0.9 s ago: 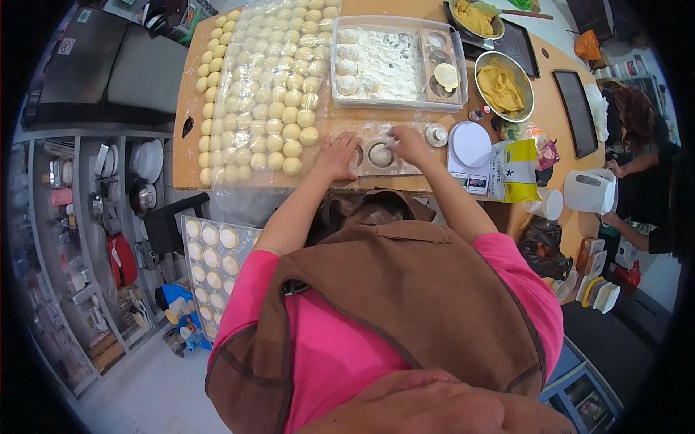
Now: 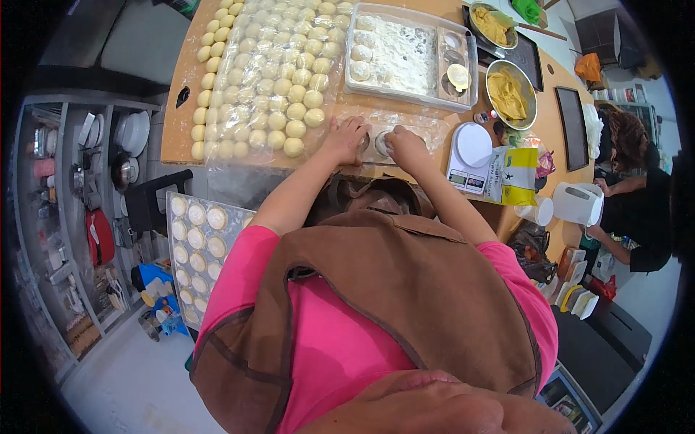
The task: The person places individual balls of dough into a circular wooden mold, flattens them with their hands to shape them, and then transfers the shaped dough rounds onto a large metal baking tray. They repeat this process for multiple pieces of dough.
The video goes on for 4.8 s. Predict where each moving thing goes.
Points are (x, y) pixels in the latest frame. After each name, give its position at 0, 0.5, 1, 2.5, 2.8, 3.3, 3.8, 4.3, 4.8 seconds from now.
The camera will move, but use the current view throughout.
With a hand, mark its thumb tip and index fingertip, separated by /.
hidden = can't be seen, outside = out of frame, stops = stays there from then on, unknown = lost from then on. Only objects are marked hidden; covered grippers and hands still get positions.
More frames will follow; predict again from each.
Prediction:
small round white dough press: (384, 142) (384, 145) (383, 144) (383, 145) (384, 145) (396, 136) (384, 145) (396, 130) (387, 145)
right hand: (392, 147)/(390, 140) (390, 145)/(387, 144) (390, 147)/(387, 144) (392, 147)/(388, 145) (393, 146)/(388, 144) (406, 137)/(402, 131) (392, 145)/(389, 144) (403, 134)/(402, 127) (396, 147)/(393, 143)

